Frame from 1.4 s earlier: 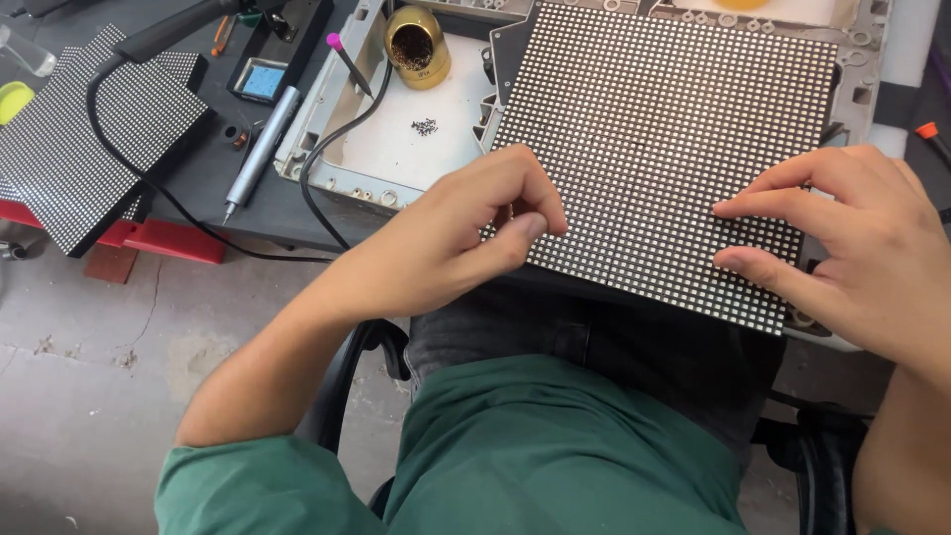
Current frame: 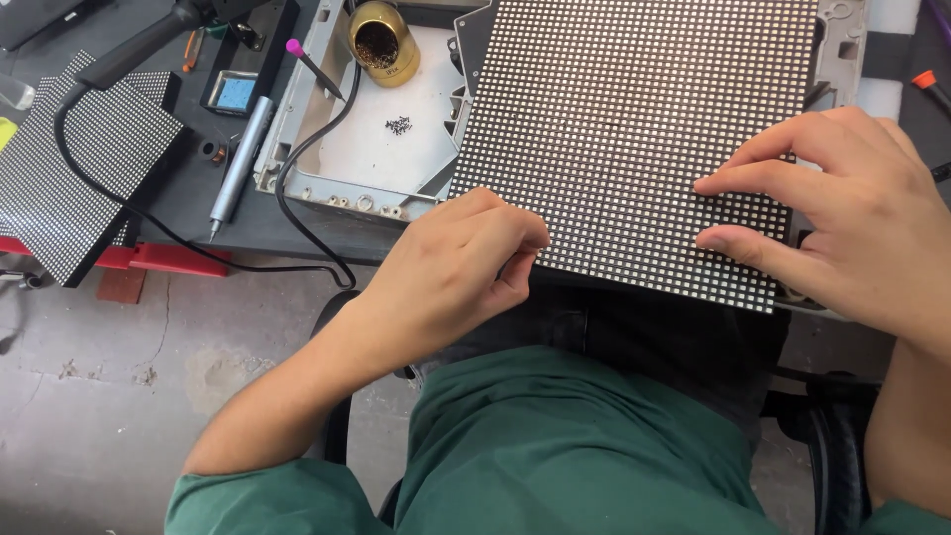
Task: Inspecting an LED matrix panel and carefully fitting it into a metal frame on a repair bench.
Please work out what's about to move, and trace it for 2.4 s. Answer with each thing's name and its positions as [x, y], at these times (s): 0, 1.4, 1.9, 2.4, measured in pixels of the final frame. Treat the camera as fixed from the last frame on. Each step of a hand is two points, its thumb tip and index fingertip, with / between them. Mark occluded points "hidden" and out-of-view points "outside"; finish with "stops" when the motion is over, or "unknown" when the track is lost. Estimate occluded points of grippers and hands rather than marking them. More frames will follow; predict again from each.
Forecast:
left hand: [513, 250]/[529, 248] [521, 246]/[532, 236] [384, 110]/[390, 98] [401, 123]/[395, 130]

